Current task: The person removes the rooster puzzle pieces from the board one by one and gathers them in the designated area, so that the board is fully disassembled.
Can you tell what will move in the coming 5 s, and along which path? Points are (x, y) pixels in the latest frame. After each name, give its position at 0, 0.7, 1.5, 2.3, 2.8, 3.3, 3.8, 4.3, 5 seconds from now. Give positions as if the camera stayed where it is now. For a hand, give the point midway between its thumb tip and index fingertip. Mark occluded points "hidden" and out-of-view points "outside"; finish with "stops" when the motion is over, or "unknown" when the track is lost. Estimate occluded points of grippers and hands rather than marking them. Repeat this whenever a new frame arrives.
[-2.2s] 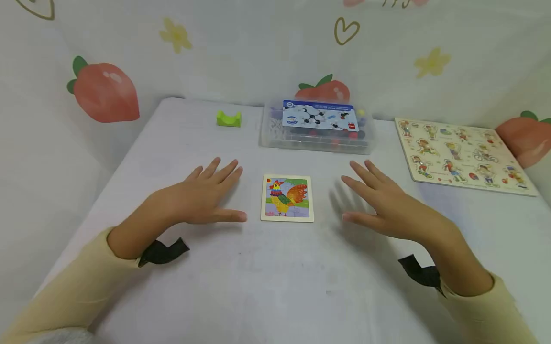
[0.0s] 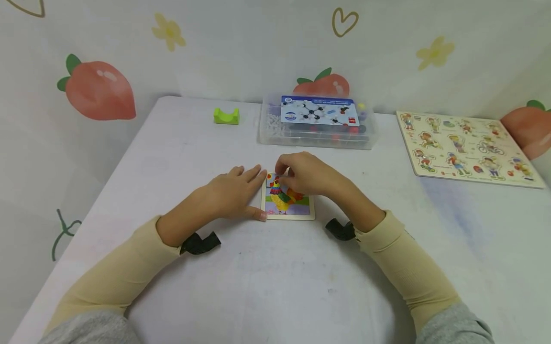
rooster head puzzle piece: (273, 181) (272, 180) (274, 175) (311, 176) (338, 180) (338, 182) (339, 182) (339, 183) hidden
right hand: (275, 179) (270, 180) (276, 173) (312, 173) (341, 176) (340, 179) (341, 180) (335, 178) (287, 190)

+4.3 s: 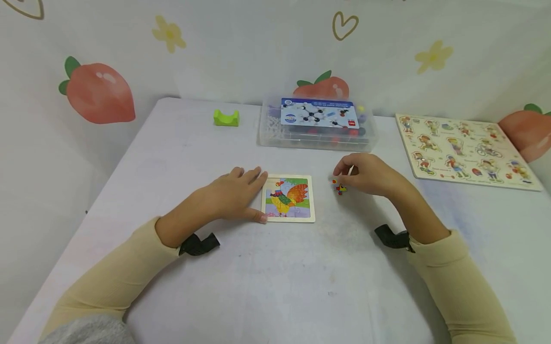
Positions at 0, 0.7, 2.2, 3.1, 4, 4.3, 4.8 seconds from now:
blue and green puzzle piece with red tab: (288, 183) (287, 183) (287, 183) (287, 182) (288, 183) (295, 181) (313, 185)
right hand: (335, 180) (287, 192) (288, 189) (286, 185) (291, 182) (300, 180) (316, 180)

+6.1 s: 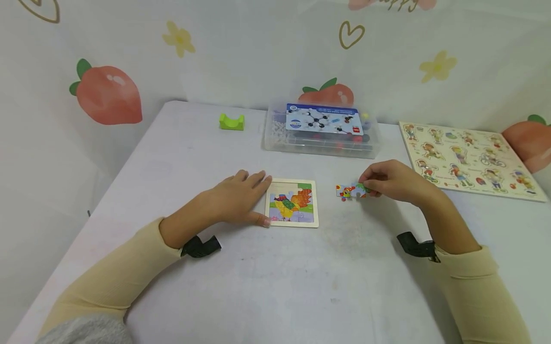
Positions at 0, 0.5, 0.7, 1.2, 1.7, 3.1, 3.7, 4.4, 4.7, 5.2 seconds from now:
right hand: (361, 186) (368, 189) (371, 188) (372, 190) (370, 189) (325, 190) (306, 193) (308, 193) (308, 192) (310, 188)

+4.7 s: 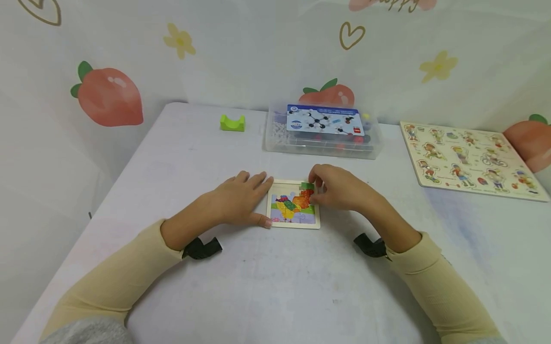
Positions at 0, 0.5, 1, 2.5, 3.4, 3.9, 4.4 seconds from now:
green and orange rooster tail puzzle piece: (307, 190) (307, 191) (304, 191) (331, 192) (359, 191) (374, 194) (387, 195)
right hand: (309, 193) (311, 188) (306, 187) (335, 188) (363, 189) (378, 192) (392, 191)

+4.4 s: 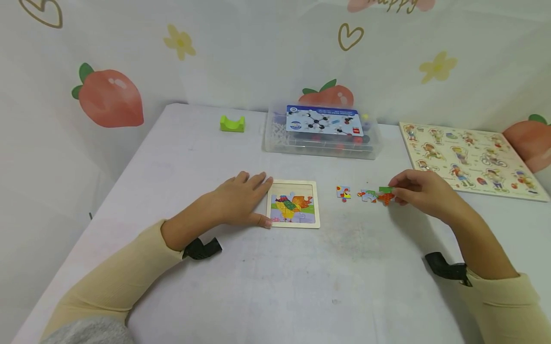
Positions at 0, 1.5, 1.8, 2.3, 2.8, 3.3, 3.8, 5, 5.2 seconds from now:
right hand: (391, 191) (385, 197) (359, 203) (298, 207) (279, 209) (279, 207) (280, 204) (285, 202) (287, 203)

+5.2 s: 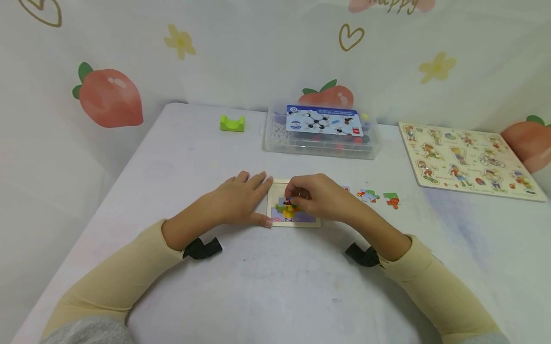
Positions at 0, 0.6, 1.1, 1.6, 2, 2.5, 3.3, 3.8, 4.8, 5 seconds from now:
rooster chest puzzle piece: (286, 206) (291, 210) (299, 212) (309, 214) (318, 217) (329, 220) (345, 219) (345, 216) (342, 219) hidden
right hand: (287, 203) (295, 206) (301, 209) (311, 212) (320, 213) (332, 218) (349, 217) (349, 214) (331, 210) (321, 211)

